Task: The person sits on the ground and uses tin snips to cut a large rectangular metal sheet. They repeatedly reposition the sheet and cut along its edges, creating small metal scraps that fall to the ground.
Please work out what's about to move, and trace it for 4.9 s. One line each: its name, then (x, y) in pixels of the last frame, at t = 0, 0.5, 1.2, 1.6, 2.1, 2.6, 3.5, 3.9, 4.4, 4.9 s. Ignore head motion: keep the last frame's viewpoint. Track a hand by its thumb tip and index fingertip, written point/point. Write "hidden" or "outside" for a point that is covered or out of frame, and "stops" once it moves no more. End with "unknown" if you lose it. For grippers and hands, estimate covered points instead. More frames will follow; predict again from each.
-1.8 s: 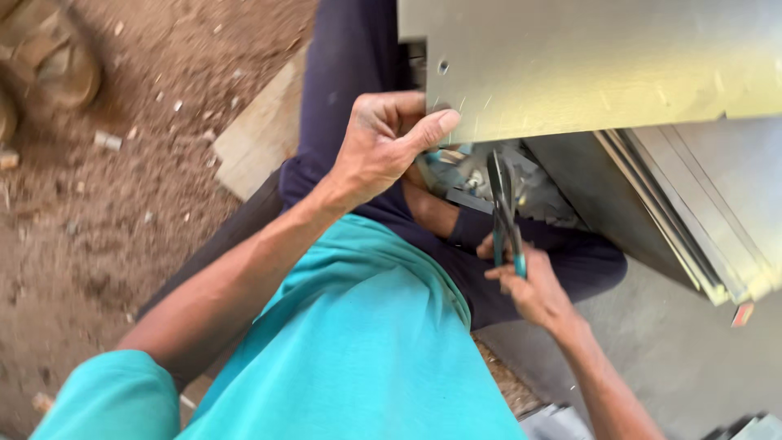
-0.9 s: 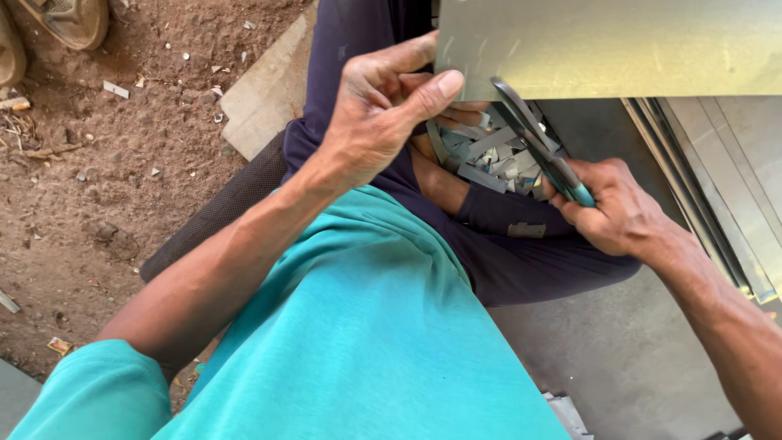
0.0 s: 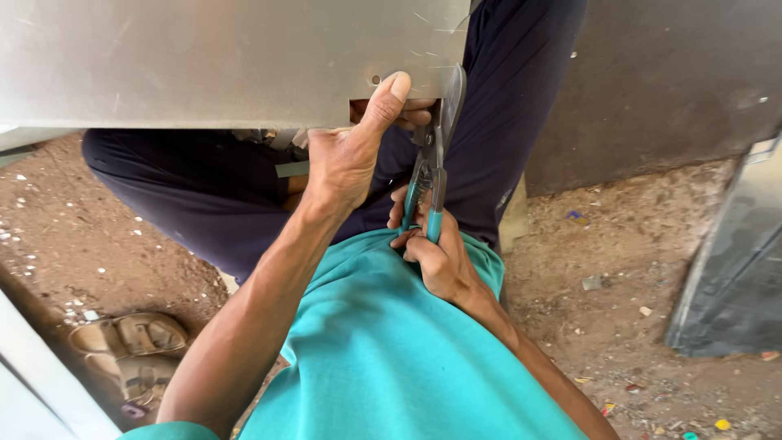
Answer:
tin snips with teal handles: (436, 159) (434, 145) (390, 166) (230, 143) (209, 122) (209, 101) (181, 166) (197, 133) (225, 109) (196, 192)
notched metal sheet: (244, 61) (226, 60) (101, 134) (19, 118) (3, 127) (15, 147) (46, 176) (30, 174) (34, 170) (47, 176)
left hand: (401, 86)/(410, 80) (388, 83)/(398, 77) (170, 180)/(170, 173) (52, 208)/(52, 184) (31, 208)/(51, 177) (31, 215)/(48, 183) (38, 202)/(51, 182) (36, 212)/(54, 203) (40, 209)/(64, 199) (62, 202)/(77, 190)
right hand: (414, 247)/(393, 198) (412, 230)/(399, 222) (401, 221)/(401, 212) (285, 187)/(269, 175) (254, 151)/(242, 144) (258, 125)/(250, 128) (231, 240)/(223, 225) (250, 183)/(237, 171) (262, 127)/(267, 132) (232, 261)/(225, 238)

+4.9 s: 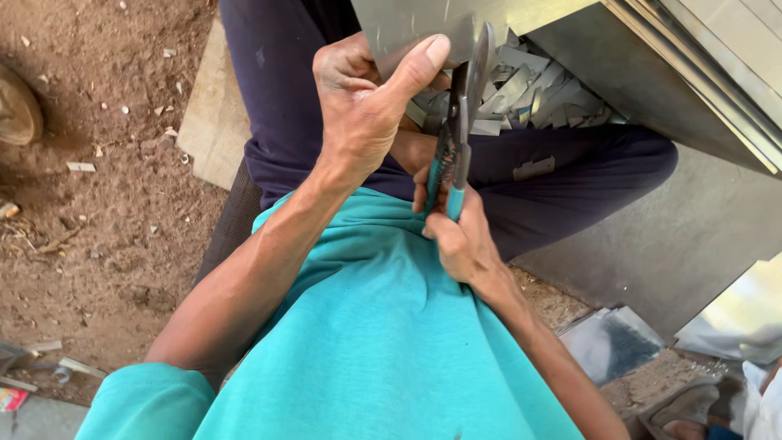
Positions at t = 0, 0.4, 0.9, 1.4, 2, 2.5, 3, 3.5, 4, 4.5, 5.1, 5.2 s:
tin snips with teal handles: (457, 132) (461, 131) (436, 151) (454, 186) hidden hidden hidden hidden (490, 242) (490, 242) (490, 242) hidden
notched metal sheet: (458, 20) (486, 17) (485, 24) outside outside outside hidden hidden hidden hidden hidden hidden
small dark metal scribing tool: hidden hidden hidden hidden hidden hidden hidden hidden hidden hidden (723, 247) (718, 226)
left hand: (435, 53)/(439, 49) (428, 64)/(435, 62) (386, 70)/(390, 61) outside outside outside/(413, 10) unknown
right hand: (436, 220)/(422, 184) (437, 209)/(433, 200) (442, 230)/(426, 198) (478, 257)/(473, 245) (602, 266)/(562, 211) outside/(777, 273) outside outside (624, 210)/(638, 190) (594, 197)/(601, 193) (713, 246)/(719, 241) (731, 237)/(732, 230)

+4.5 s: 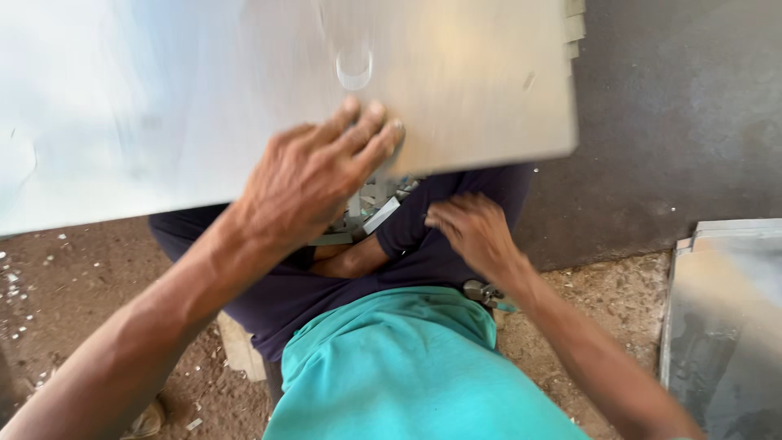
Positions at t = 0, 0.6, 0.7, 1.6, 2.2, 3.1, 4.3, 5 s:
tin snips with teal handles: (485, 295) (485, 295) hidden hidden (482, 278) (387, 230) (425, 258) (418, 240)
long rectangular metal sheet: (281, 92) (289, 133) (294, 135) (290, 148) (304, 160) (250, 198) (288, 196) (300, 200)
small dark metal scribing tool: hidden (518, 181) (459, 191) (443, 181) hidden hidden hidden hidden
left hand: (358, 147)/(403, 115) (388, 198)/(452, 139) (379, 229)/(455, 142) (373, 219)/(453, 144) (409, 171)/(417, 165) (262, 271)/(273, 246) (359, 194)/(370, 191) (351, 206)/(361, 204)
right hand: (432, 222)/(437, 214) (507, 188)/(512, 179) (474, 189)/(477, 180) (473, 176)/(477, 166) (483, 290)/(490, 259) (401, 275)/(383, 266) (396, 312)/(386, 277) (389, 290)/(386, 280)

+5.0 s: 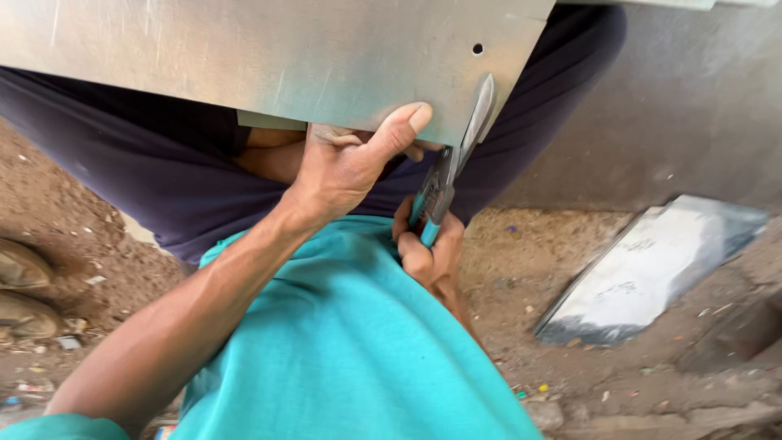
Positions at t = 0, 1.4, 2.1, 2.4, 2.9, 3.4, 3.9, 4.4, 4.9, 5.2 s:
tin snips with teal handles: (447, 174) (559, 191) (573, 176) (526, 215) (481, 164) (470, 154) (459, 144) (525, 193) (537, 168) (535, 169)
long rectangular metal sheet: (293, 55) outside (474, 10) (397, 33) (349, 35) (332, 34) (343, 31) (322, 40) (381, 31) (389, 10)
left hand: (420, 128)/(428, 124) (570, 85)/(555, 64) (659, 112)/(637, 90) (568, 119)/(550, 116) (361, 171)/(341, 111) (348, 165)/(326, 108) (323, 165)/(330, 124) (430, 101)/(432, 85) (546, 103)/(535, 90) (353, 30)/(365, 33)
right hand: (412, 242)/(405, 224) (513, 260)/(501, 209) (517, 230)/(505, 212) (504, 276)/(494, 250) (525, 227)/(480, 190) (508, 210)/(505, 201) (516, 196)/(509, 192) (511, 270)/(490, 230) (506, 233)/(495, 223) (505, 236)/(492, 214)

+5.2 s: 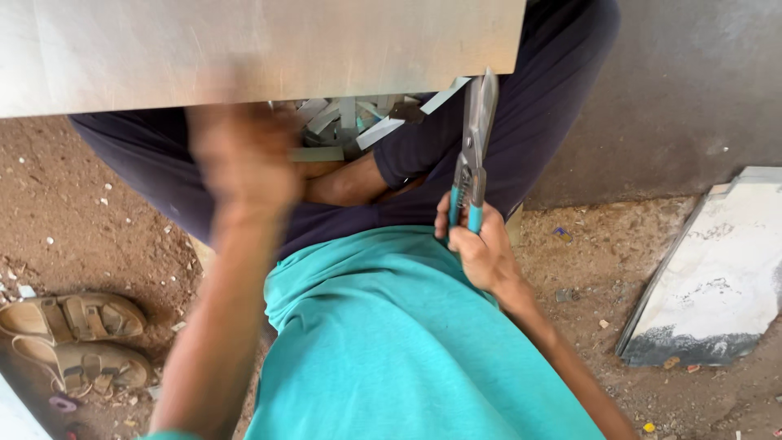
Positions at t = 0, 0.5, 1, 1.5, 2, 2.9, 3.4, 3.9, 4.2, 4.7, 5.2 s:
tin snips with teal handles: (472, 161) (410, 179) (424, 153) (385, 158) (441, 128) (465, 178) (347, 201) (248, 134) (269, 117) (299, 137) (356, 70)
long rectangular metal sheet: (257, 49) (246, 80) (234, 88) (186, 98) (203, 85) (265, 61) (116, 123) (88, 114) (97, 105) (126, 124) (86, 122)
left hand: (224, 71)/(246, 72) (270, 110)/(309, 108) (267, 106)/(301, 97) (365, 83)/(384, 72) (380, 50)/(397, 78) (88, 151)/(121, 142) (176, 119)/(200, 98) (109, 137)/(149, 119) (108, 129)/(146, 107) (252, 80)/(269, 69) (224, 51)/(253, 40)
right hand: (456, 233)/(443, 214) (454, 241)/(431, 216) (477, 205)/(471, 203) (360, 236)/(358, 217) (479, 194)/(490, 185) (463, 229)/(455, 216) (408, 240)/(393, 234) (349, 171)/(332, 159) (364, 153)/(359, 149) (340, 229)/(329, 205) (444, 115)/(450, 109)

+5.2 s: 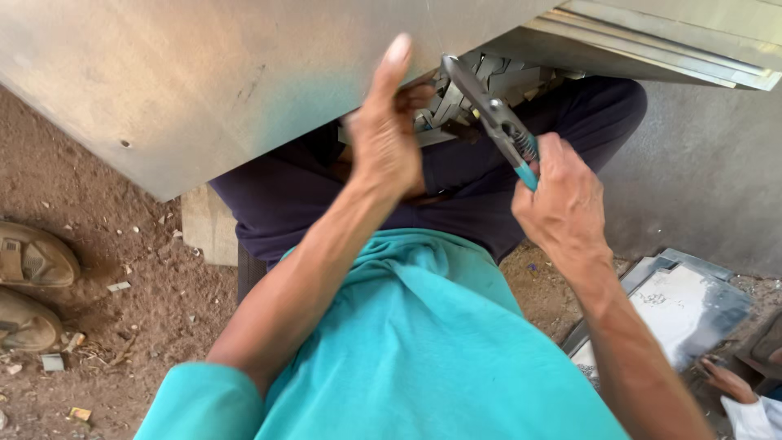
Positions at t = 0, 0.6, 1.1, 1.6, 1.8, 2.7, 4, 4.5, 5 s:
tin snips with teal handles: (497, 122) (485, 273) (485, 273) (485, 273) (485, 273) (485, 273) (546, 297) (555, 272) (495, 290)
long rectangular metal sheet: (232, 71) (285, 60) (453, 124) (478, 128) (472, 119) (477, 121) (618, 172) (602, 174) (543, 148)
small dark metal scribing tool: (461, 130) (487, 158) (619, 295) (624, 241) (579, 267) (636, 210) hidden hidden hidden
left hand: (408, 66)/(420, 61) (114, 150)/outside (423, 222)/(412, 208) (487, 205)/(479, 219) (486, 197)/(478, 212) (486, 191)/(479, 206) (612, 219)/(599, 214) (602, 221)/(592, 218) (443, 183)/(433, 170)
right hand: (533, 177)/(538, 173) (462, 169)/(475, 137) (603, 252)/(618, 256) (588, 206)/(603, 200) (577, 227)/(556, 222) (611, 175)/(620, 158) (526, 341)/(512, 303) (529, 324)/(514, 304) (494, 331)/(483, 314)

